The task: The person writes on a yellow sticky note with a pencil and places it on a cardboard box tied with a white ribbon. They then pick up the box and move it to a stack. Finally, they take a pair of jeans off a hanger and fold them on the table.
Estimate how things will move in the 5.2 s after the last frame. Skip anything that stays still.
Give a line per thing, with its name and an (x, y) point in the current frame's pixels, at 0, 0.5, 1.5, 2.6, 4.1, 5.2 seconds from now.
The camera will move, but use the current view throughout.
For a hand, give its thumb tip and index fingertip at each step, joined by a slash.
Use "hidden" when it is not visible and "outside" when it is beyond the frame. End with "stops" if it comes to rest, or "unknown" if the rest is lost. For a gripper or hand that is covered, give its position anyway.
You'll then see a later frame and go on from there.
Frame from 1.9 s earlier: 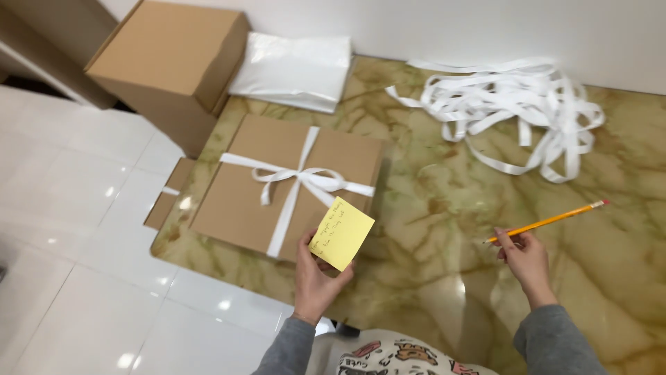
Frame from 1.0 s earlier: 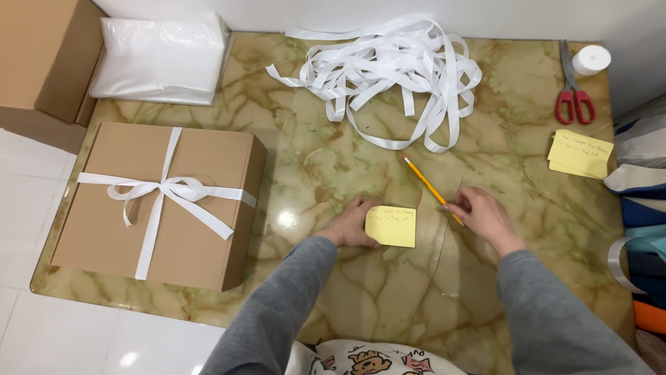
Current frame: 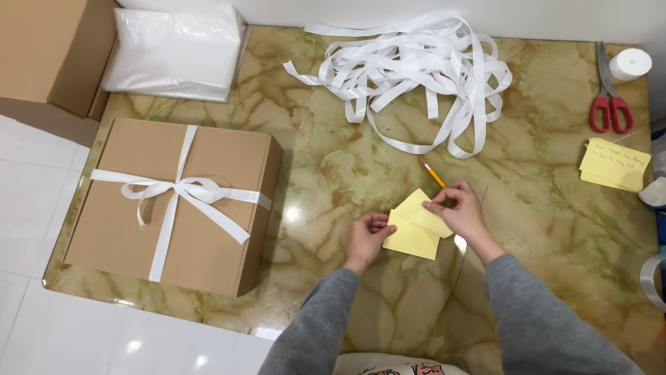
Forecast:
yellow sticky note pad: (410, 239) (401, 232) (393, 217) stops
handwritten yellow sticky note: (425, 214) (432, 200) (428, 190) (240, 249) (231, 230) (225, 201)
left hand: (396, 229)/(387, 218) (382, 228)/(373, 220) (376, 193)/(376, 192) (193, 230)/(204, 237) (203, 188)/(202, 179) (170, 153)/(171, 151)
right hand: (426, 207)/(434, 203) (440, 194)/(450, 193) (443, 197)/(445, 194) (232, 234)/(240, 225) (227, 220)/(232, 216) (220, 187)/(220, 181)

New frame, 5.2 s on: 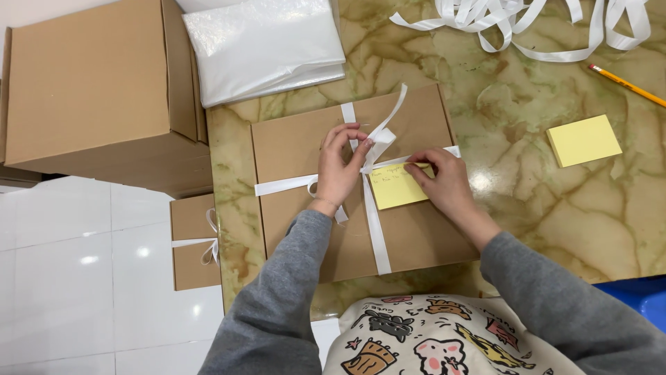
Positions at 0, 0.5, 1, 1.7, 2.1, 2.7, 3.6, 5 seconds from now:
handwritten yellow sticky note: (399, 185) (396, 188) (399, 189) (398, 187) (401, 186) (401, 186) (401, 186) outside
cardboard box tied with white ribbon: (360, 187) (360, 187) (360, 187) (360, 187) (360, 187) (360, 187) (360, 214) outside
left hand: (369, 142)/(366, 140) (374, 146)/(370, 144) (394, 197)/(395, 195) (393, 198)/(385, 173) (394, 201)/(381, 176) (377, 214)/(364, 201) (281, 303)/(273, 289) outside
right hand: (410, 167)/(410, 160) (401, 174)/(405, 165) (402, 178)/(404, 164) (398, 170)/(425, 148) (423, 159)/(451, 142) (451, 199)/(491, 165) (465, 194)/(471, 178) outside/(208, 360)

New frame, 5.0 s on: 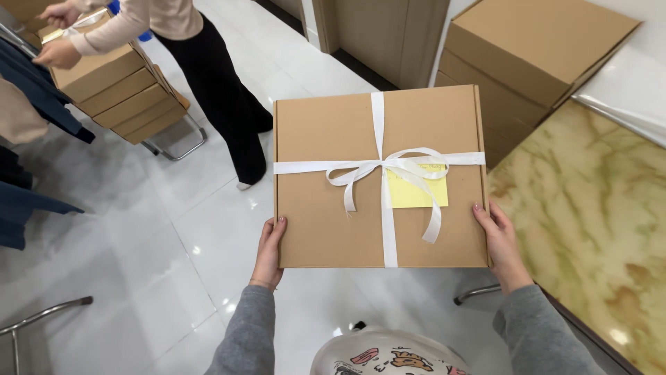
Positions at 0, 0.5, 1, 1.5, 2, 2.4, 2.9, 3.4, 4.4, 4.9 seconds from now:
handwritten yellow sticky note: (418, 186) (398, 160) (404, 138) (440, 151) (447, 168) (448, 166) (448, 166) (448, 166) hidden hidden
cardboard box tied with white ribbon: (381, 178) (366, 146) (383, 114) (430, 122) (439, 142) stops
left hand: (282, 217)/(285, 218) (283, 175)/(287, 183) (316, 127)/(316, 138) (378, 122)/(375, 132) (384, 142)/(383, 148) (382, 140)/(380, 140) (439, 74)/(443, 83) (528, 154)/(540, 163) outside outside
right hand: (473, 203)/(477, 194) (445, 178)/(450, 175) (434, 159)/(438, 166) (454, 182)/(458, 190) (462, 199)/(469, 211) (451, 205)/(474, 217) (490, 141)/(499, 138) (537, 232)/(552, 236) outside outside

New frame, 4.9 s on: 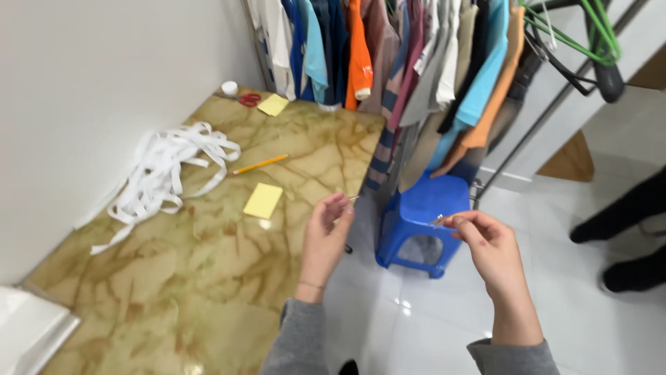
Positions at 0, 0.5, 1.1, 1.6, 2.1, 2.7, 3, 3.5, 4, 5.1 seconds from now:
faded blue jeans: (513, 104) (513, 104) (513, 104) (513, 104) (513, 104) (513, 104) (513, 104) (513, 104) (507, 88) (509, 146)
white wire hanger: hidden hidden hidden hidden hidden hidden hidden (547, 11) (551, 1) (539, 80)
left hand: (352, 210)/(344, 194) (311, 146)/(300, 136) (247, 127)/(231, 127) (207, 197)/(190, 201) (192, 208)/(175, 215) (287, 139)/(281, 133) (398, 78)/(399, 69) (539, 70)/(535, 62) (531, 73)/(520, 64) (534, 121)/(522, 114)
right hand: (456, 220)/(448, 219) (388, 130)/(385, 136) (304, 74)/(298, 77) (265, 86)/(260, 87) (260, 112)/(256, 116) (357, 91)/(351, 92) (461, 69)/(455, 69) (573, 43)/(578, 34) (548, 2)/(541, 5) (542, 85)/(534, 85)

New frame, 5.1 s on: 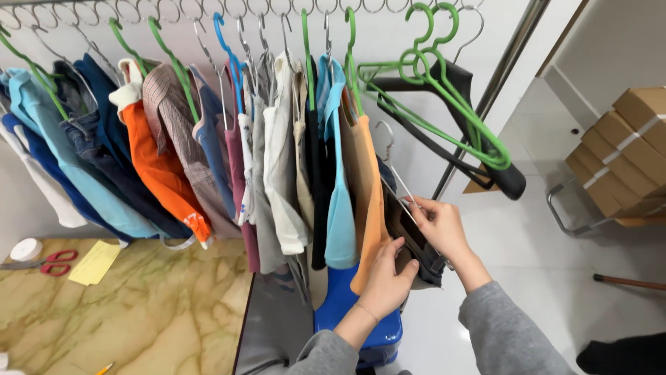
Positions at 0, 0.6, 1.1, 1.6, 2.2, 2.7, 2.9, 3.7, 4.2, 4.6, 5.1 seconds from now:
faded blue jeans: (408, 237) (441, 284) (525, 352) outside outside outside outside (439, 348) (392, 288) (389, 283) (428, 322)
white wire hanger: (406, 198) (451, 248) (544, 306) (644, 345) (594, 374) (541, 291) (588, 329) (446, 205) (376, 105) (372, 118) (370, 120)
left hand: (414, 261)/(401, 238) (431, 312)/(423, 291) (487, 309)/(470, 301) (479, 334)/(468, 326) (421, 363)/(423, 348) (503, 374)/(498, 368) (522, 370)/(518, 372) (388, 296)/(395, 303) (350, 242)/(352, 261) (342, 240)/(344, 257) (400, 273)/(403, 283)
right hand: (412, 205)/(403, 201) (503, 292)/(500, 285) (626, 359)/(616, 344) outside outside (605, 336)/(588, 324) (589, 345)/(588, 345) (472, 253)/(447, 222) (371, 115)/(364, 94) (365, 123)/(362, 110) (451, 258)/(459, 220)

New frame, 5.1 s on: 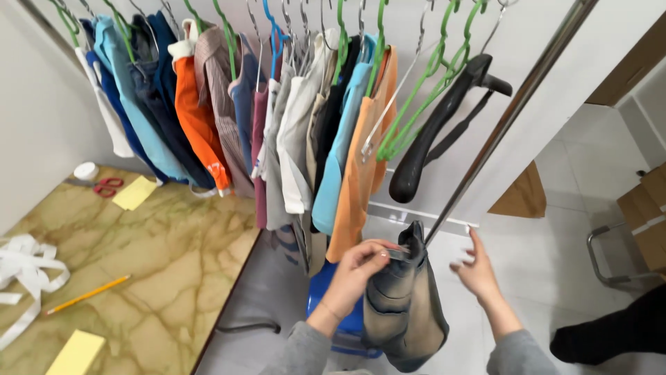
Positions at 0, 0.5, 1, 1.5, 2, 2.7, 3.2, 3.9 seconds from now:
faded blue jeans: (404, 304) (477, 360) outside outside outside outside outside outside
left hand: (388, 255)/(388, 263) outside outside outside unknown
right hand: (452, 263)/(470, 228) (520, 333)/(512, 328) (605, 346)/(615, 351) outside outside outside outside outside

